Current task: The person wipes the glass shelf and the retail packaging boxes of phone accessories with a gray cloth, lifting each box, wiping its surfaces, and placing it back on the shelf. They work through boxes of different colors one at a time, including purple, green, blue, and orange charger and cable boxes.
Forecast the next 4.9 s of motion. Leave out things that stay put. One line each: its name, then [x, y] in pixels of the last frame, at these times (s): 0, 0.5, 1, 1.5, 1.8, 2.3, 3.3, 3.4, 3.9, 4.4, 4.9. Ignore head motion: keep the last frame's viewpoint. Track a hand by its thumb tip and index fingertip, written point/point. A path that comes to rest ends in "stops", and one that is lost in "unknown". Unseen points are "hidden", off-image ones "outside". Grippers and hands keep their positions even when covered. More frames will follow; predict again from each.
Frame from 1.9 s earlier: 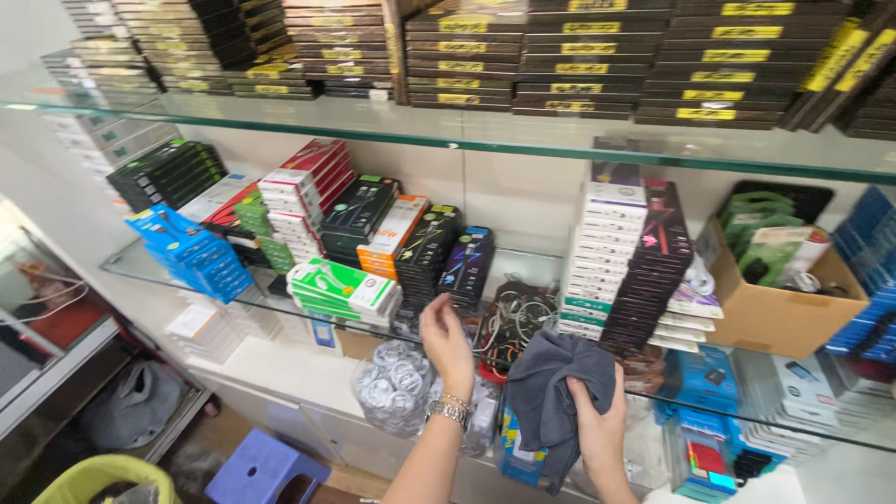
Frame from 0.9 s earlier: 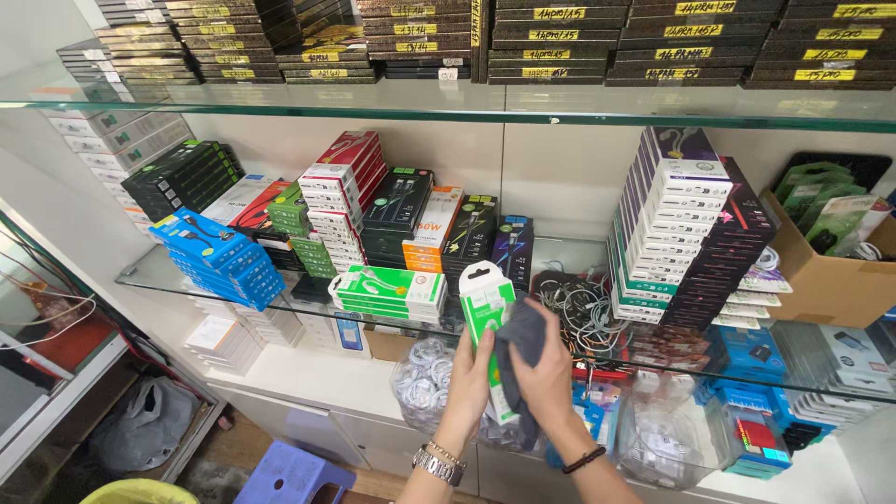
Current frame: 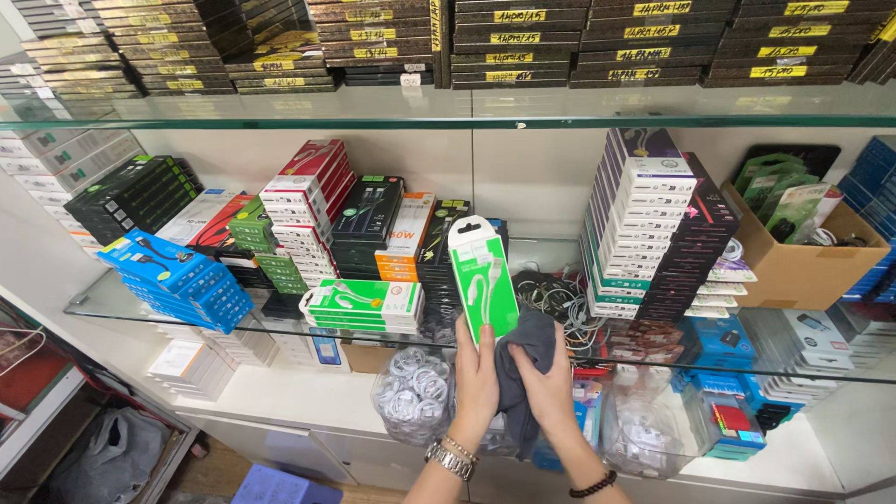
gray cloth: [524, 367] [615, 392] [627, 395] [576, 387] [519, 380] [453, 343] [521, 327] [522, 344] [520, 347] [540, 365] [634, 408]
green and white cable box: [483, 284] [559, 272] [556, 276] [563, 269] [563, 269] [563, 269] [563, 269] [563, 269] [563, 269] [563, 269] hidden
green and white cable box: [363, 297] [363, 297] [363, 297] [363, 297] [356, 300] [431, 314] [495, 269] [487, 272] [474, 291] [516, 275] [557, 269]
left hand: [488, 318]/[481, 297] [553, 273]/[526, 257] [549, 315]/[550, 292] [481, 319]/[466, 296] [362, 299]/[325, 324] [411, 328]/[443, 317] [490, 283]/[483, 267] [471, 272]/[473, 262] [456, 279]/[465, 270] [497, 287]/[497, 293] [550, 279]/[535, 272]
right hand: [515, 350]/[533, 326] [621, 374]/[633, 355] [631, 383]/[641, 366] [578, 375]/[584, 355] [520, 364]/[529, 340] [446, 372]/[444, 313] [515, 298]/[525, 279] [515, 326]/[527, 305] [510, 354]/[517, 302] [538, 349]/[558, 315] [642, 415]/[657, 386]

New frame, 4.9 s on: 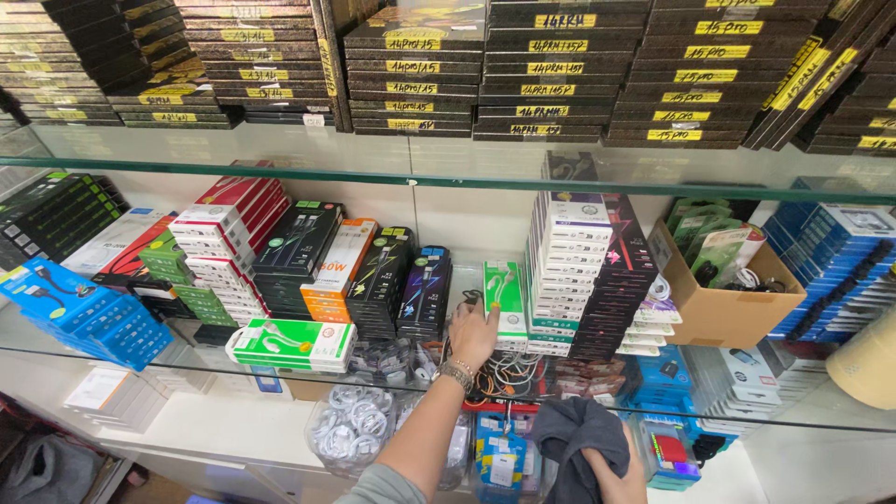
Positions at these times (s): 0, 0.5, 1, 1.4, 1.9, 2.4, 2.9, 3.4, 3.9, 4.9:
gray cloth: [577, 438] [539, 413] [452, 405] [403, 377] [432, 352] [454, 383] [546, 420] [532, 407] [475, 388] [438, 344]
green and white cable box: [291, 339] [291, 339] [296, 342] [373, 350] [413, 384] [416, 321] [504, 289] stops
green and white cable box: hidden hidden hidden [292, 345] [292, 345] [292, 345] [292, 345] [292, 345] [289, 343] [417, 354]
left hand: [498, 307]/[485, 298] [442, 336]/[436, 322] [297, 345]/[276, 351] [368, 364]/[404, 347] [422, 392]/[419, 358] [408, 323]/[403, 310] [493, 269]/[475, 273] [494, 296]/[474, 283] [322, 349]/[262, 356] [425, 389]/[411, 352]
right hand: [584, 446]/[600, 415] [538, 401]/[549, 374] [448, 393]/[460, 357] [394, 405]/[402, 346] [430, 348]/[439, 314] [447, 369]/[458, 344] [554, 414]/[564, 393] [534, 394]/[545, 371] [476, 377]/[488, 348] [442, 349]/[457, 307]

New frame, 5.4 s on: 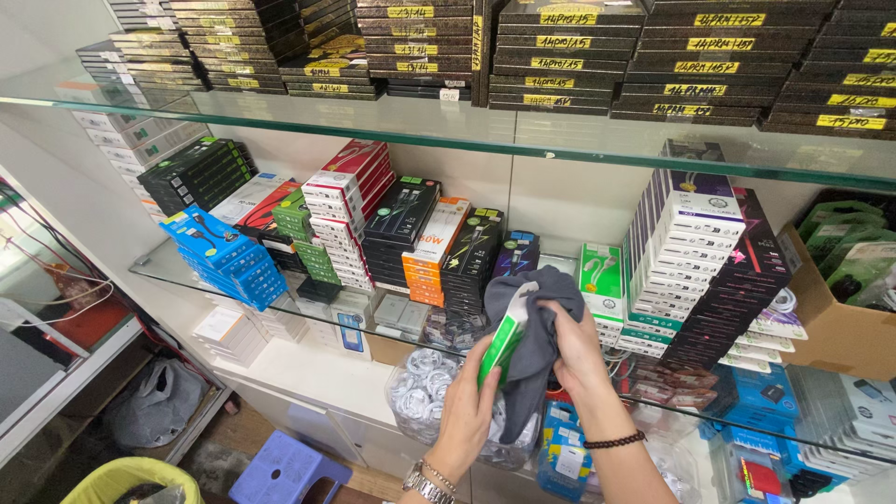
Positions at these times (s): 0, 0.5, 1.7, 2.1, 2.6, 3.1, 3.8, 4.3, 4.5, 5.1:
gray cloth: [536, 329] [569, 365] [576, 398] [571, 393] [541, 381] [464, 343] [535, 363] [549, 379] [541, 355] [513, 324]
green and white cable box: [504, 340] [556, 281] [607, 277] stops
stack of black and purple cable boxes: [517, 256] [517, 256] [517, 256] [523, 268] [522, 308] [357, 313] [349, 300] stops
stack of black and lime cable boxes: [472, 259] [472, 259] [472, 259] [472, 259] [472, 259] [472, 259] [472, 259] [493, 261] [492, 259] [497, 248]
left hand: [494, 369]/[491, 336] [542, 312]/[524, 283] [495, 313]/[491, 319] [511, 270]/[511, 283] [516, 367]/[499, 343] [354, 299]/[348, 310] [450, 309]/[451, 294] [476, 283]/[477, 291] [478, 274]/[486, 284] [491, 261]/[500, 280]
right hand: [541, 299]/[544, 283] [563, 353]/[588, 326] [580, 392]/[595, 365] [572, 387]/[592, 357] [531, 357]/[566, 322] [458, 327]/[470, 300] [546, 331]/[554, 321] [561, 348]/[572, 337] [552, 328]/[567, 316] [525, 277]/[532, 277]

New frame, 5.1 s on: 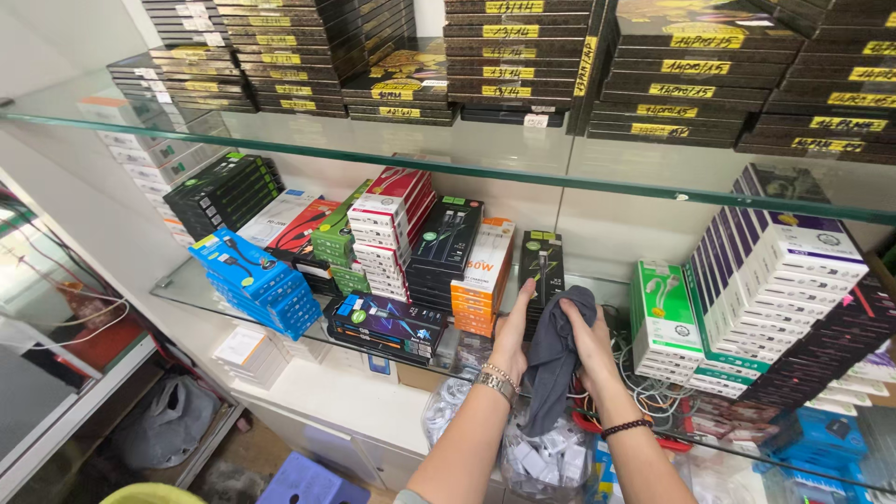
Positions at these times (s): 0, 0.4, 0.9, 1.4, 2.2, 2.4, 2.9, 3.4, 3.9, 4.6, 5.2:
gray cloth: [554, 350] [566, 377] [637, 473] outside [591, 376] [561, 367] [571, 342] [545, 327] [559, 346] [570, 343] [523, 382]
stack of black and lime cable boxes: [542, 272] [544, 294] [637, 405] outside [863, 433] stops
left hand: [532, 285]/[537, 303] [534, 331]/[514, 321] [581, 467]/[577, 376] [817, 428]/[779, 424] [522, 335]/[532, 330] [519, 333]/[523, 332] [539, 349]/[528, 316] [546, 354]/[520, 308] [544, 357]/[533, 316] [532, 345]/[527, 329] [501, 360]/[502, 336]
right hand: [568, 302]/[572, 299] [569, 337]/[568, 325] [626, 462]/[665, 393] [876, 492]/[895, 487] [567, 395]/[601, 344] [551, 363]/[585, 326] [550, 317]/[573, 285] [521, 310]/[521, 274] [537, 331]/[540, 298] [562, 311]/[579, 281] [502, 373]/[505, 337]

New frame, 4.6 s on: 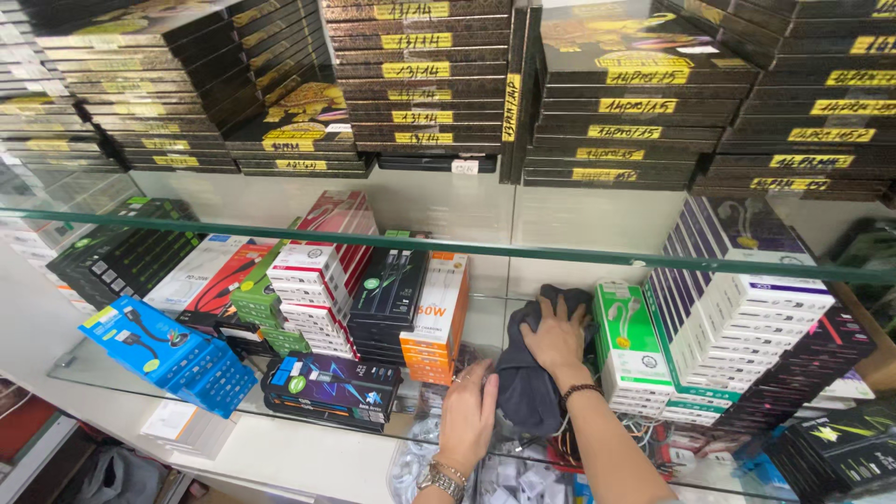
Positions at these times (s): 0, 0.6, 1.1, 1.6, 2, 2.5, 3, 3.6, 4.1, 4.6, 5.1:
gray cloth: [535, 364] [489, 415] [452, 439] [412, 425] [424, 405] [504, 452] [531, 410] [550, 484] [607, 481] [581, 469] [455, 431]
blue cable box: [141, 337] [141, 337] [141, 337] [163, 324] [260, 323] [482, 374] [503, 413] [520, 380] [566, 359] [571, 347] [574, 343]
left hand: [494, 378]/[488, 359] [462, 402]/[460, 374] [322, 372]/[312, 361] [197, 315]/[190, 346] [315, 372]/[292, 373] [473, 405]/[485, 387] [505, 446]/[499, 405] [509, 361]/[491, 337] [562, 407]/[556, 367] [562, 399]/[558, 356] [374, 382]/[355, 359]
right hand: [523, 331]/[538, 298] [467, 408]/[467, 369] [468, 419]/[471, 376] [428, 397]/[434, 361] [442, 397]/[456, 344] [507, 413]/[532, 365] [528, 379]/[547, 345] [554, 460]/[576, 424] [614, 464]/[637, 429] [586, 456]/[605, 416] [451, 405]/[458, 369]

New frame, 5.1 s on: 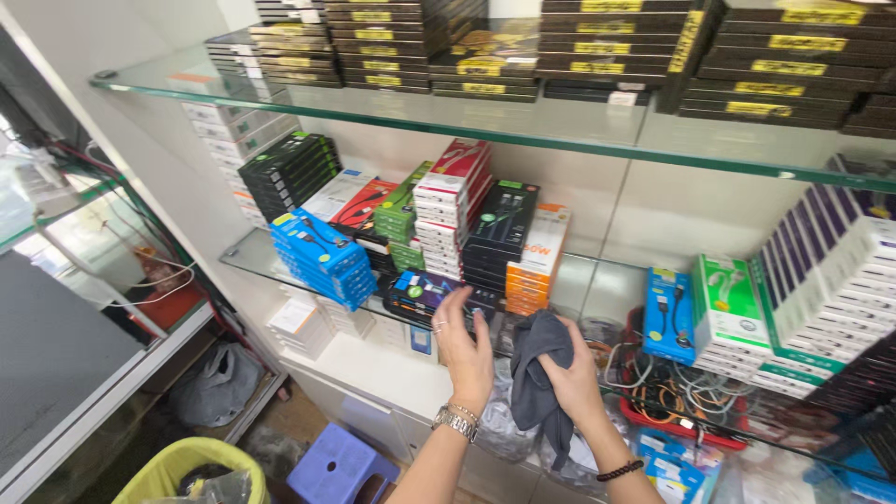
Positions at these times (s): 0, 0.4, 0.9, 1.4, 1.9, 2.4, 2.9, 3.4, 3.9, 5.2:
gray cloth: [539, 375] [493, 367] [489, 356] [478, 342] [556, 356] [570, 341] [584, 402] [633, 448] [640, 447] [503, 347]
blue cable box: [314, 241] [319, 238] [329, 237] [448, 275] [521, 325] [545, 321] [578, 302] [647, 301] [672, 308] [666, 302]
blue cable box: hidden hidden [314, 247] [314, 247] [314, 247] [314, 247] [314, 247] [314, 247] [314, 247] [345, 242]
left hand: [477, 314]/[464, 292] [331, 252]/[313, 289] [338, 254]/[321, 254] [443, 307]/[482, 299] [525, 365]/[522, 339] [538, 348]/[533, 333] [565, 311]/[572, 302] [639, 294]/[613, 275] [658, 333]/[636, 296] [360, 263]/[342, 259]
right hand: [539, 352]/[549, 322] [494, 346]/[505, 317] [493, 335]/[505, 304] [467, 329]/[492, 281] [557, 305]/[577, 281] [584, 304]/[583, 290] [581, 369]/[611, 338] [633, 437]/[658, 402] [644, 442]/[671, 406] [513, 330]/[529, 297]

